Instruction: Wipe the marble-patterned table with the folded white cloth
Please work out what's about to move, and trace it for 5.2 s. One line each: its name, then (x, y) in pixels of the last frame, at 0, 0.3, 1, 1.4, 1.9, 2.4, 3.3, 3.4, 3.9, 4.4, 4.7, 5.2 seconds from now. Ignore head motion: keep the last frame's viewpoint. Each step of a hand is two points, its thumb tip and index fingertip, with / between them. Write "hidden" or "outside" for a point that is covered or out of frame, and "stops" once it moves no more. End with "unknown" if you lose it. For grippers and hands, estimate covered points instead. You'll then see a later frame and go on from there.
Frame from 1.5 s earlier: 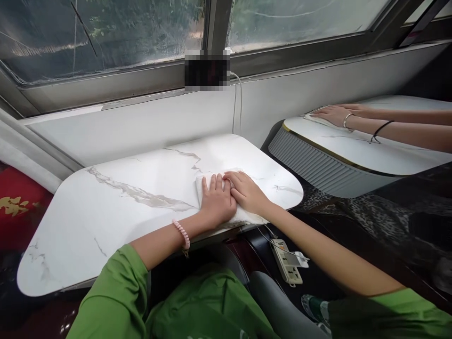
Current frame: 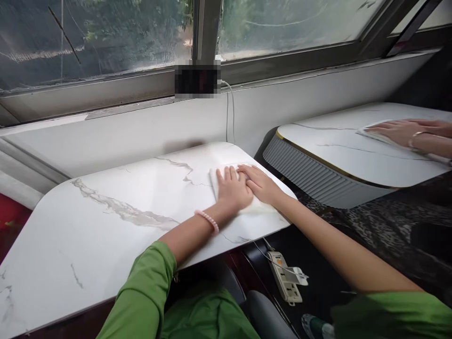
folded white cloth: (242, 190) (264, 202) (223, 157) (218, 150) (228, 164) (255, 212) (205, 163) (204, 159) (203, 163) (217, 218) (218, 225) (184, 181)
left hand: (247, 183)/(240, 170) (274, 195)/(264, 179) (225, 152)/(224, 145) (219, 143)/(220, 139) (231, 159)/(226, 151) (263, 208)/(254, 190) (207, 157)/(207, 150) (204, 154)/(207, 146) (204, 159)/(204, 151) (222, 215)/(217, 196) (222, 223)/(218, 201) (184, 176)/(183, 166)
right hand: (247, 180)/(233, 172) (271, 191)/(255, 180) (226, 150)/(218, 148) (222, 142)/(214, 140) (232, 158)/(222, 151) (262, 205)/(247, 191) (207, 155)/(200, 153) (204, 151)/(198, 148) (206, 156)/(198, 154) (221, 211)/(209, 198) (221, 217)/(207, 202) (186, 173)/(179, 169)

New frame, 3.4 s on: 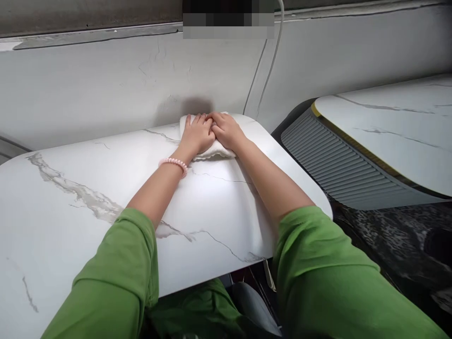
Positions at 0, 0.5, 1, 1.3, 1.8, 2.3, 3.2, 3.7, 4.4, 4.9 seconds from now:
folded white cloth: (208, 137) (207, 143) (221, 222) (221, 233) (181, 168) (172, 141) (178, 253) (153, 197) (139, 150) (144, 195)
left hand: (210, 130)/(214, 119) (210, 138)/(210, 126) (229, 222)/(224, 193) (228, 232)/(225, 201) (181, 161)/(180, 146) (171, 133)/(173, 124) (183, 254)/(182, 220) (151, 187)/(155, 167) (136, 142)/(142, 131) (141, 186)/(145, 167)
right hand: (211, 126)/(202, 121) (212, 134)/(201, 130) (228, 216)/(213, 195) (227, 225)/(210, 202) (184, 157)/(174, 151) (176, 132)/(169, 129) (185, 246)/(173, 222) (156, 183)/(147, 173) (142, 139)/(135, 135) (146, 183)/(139, 171)

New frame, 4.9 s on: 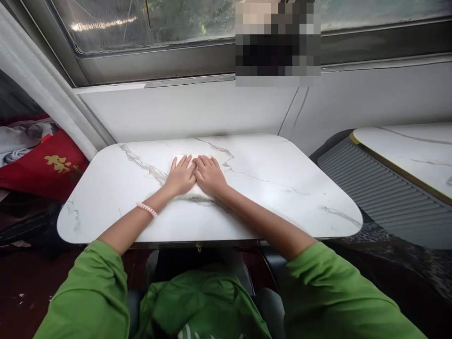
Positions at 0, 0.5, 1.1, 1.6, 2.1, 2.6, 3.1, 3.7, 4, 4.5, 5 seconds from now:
folded white cloth: (193, 178) (192, 217) (166, 165) (165, 149) (166, 189) (165, 226) (151, 172) (150, 153) (147, 167) (131, 226) (119, 184)
left hand: (193, 170)/(197, 159) (192, 214)/(197, 195) (166, 159)/(171, 150) (164, 146)/(169, 139) (165, 183)/(171, 171) (161, 220)/(172, 200) (148, 164)/(154, 156) (148, 147)/(155, 141) (145, 162)/(150, 153) (129, 222)/(137, 202) (118, 177)/(123, 167)
right hand: (198, 168)/(192, 160) (197, 209)/(188, 195) (170, 157)/(166, 152) (167, 144)/(164, 141) (168, 181)/(165, 172) (164, 218)/(160, 201) (151, 163)/(148, 158) (152, 146)/(149, 143) (148, 159)/(145, 153) (129, 220)/(127, 203) (119, 174)/(117, 169)

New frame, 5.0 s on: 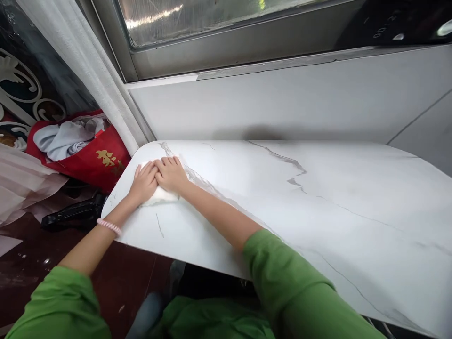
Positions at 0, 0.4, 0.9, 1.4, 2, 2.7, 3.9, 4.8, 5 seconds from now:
folded white cloth: (157, 183) (159, 153) (157, 155) (131, 204) (129, 208) (158, 153) (162, 233) (185, 150) (186, 150)
left hand: (157, 176)/(162, 165) (158, 147)/(164, 141) (154, 149)/(160, 142) (126, 201)/(134, 187) (125, 203)/(133, 188) (158, 145)/(164, 139) (159, 227)/(167, 204) (185, 143)/(191, 138) (186, 144)/(192, 138)
right hand: (159, 172)/(156, 167) (160, 145)/(158, 143) (157, 147)/(155, 145) (128, 197)/(127, 184) (124, 199)/(123, 186) (159, 144)/(158, 140) (158, 224)/(155, 203) (187, 141)/(185, 139) (189, 142)/(186, 139)

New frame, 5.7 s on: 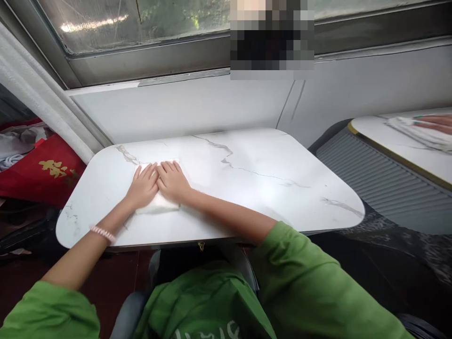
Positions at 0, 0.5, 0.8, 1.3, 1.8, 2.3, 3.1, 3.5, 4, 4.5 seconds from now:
folded white cloth: (158, 187) (172, 217) (173, 189) (179, 148) (180, 152) (203, 197) (212, 159) (209, 143) (218, 161) (254, 205)
left hand: (156, 181)/(162, 169) (171, 210)/(177, 190) (175, 183)/(178, 170) (179, 141)/(183, 136) (180, 146)/(183, 141) (206, 190)/(207, 175) (213, 149)/(214, 142) (212, 135)/(216, 130) (222, 153)/(220, 143) (262, 200)/(258, 181)
right hand: (159, 178)/(155, 170) (173, 206)/(165, 194) (176, 179)/(169, 171) (182, 138)/(176, 137) (183, 143)/(176, 142) (208, 186)/(199, 177) (214, 147)/(205, 145) (214, 134)/(206, 134) (223, 151)/(213, 148) (261, 193)/(247, 181)

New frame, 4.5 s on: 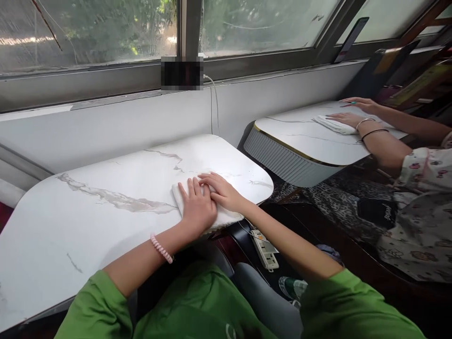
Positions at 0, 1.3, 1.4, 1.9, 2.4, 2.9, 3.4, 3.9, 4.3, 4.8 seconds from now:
folded white cloth: (206, 204) (186, 149) (186, 149) (231, 175) (241, 172) (211, 146) (208, 142) (225, 160) (242, 192) (222, 173)
left hand: (210, 198)/(205, 183) (188, 142)/(189, 139) (188, 142)/(190, 138) (236, 170)/(230, 160) (248, 166)/(242, 155) (215, 140)/(215, 136) (211, 137)/(212, 132) (229, 156)/(228, 149) (248, 188)/(245, 176) (225, 169)/(226, 159)
right hand: (208, 193)/(196, 186) (187, 140)/(182, 141) (187, 140)/(182, 141) (233, 166)/(221, 162) (246, 162)/(235, 159) (214, 136)/(208, 138) (209, 131)/(205, 134) (229, 153)/(219, 149) (248, 184)/(236, 176) (225, 166)/(216, 161)

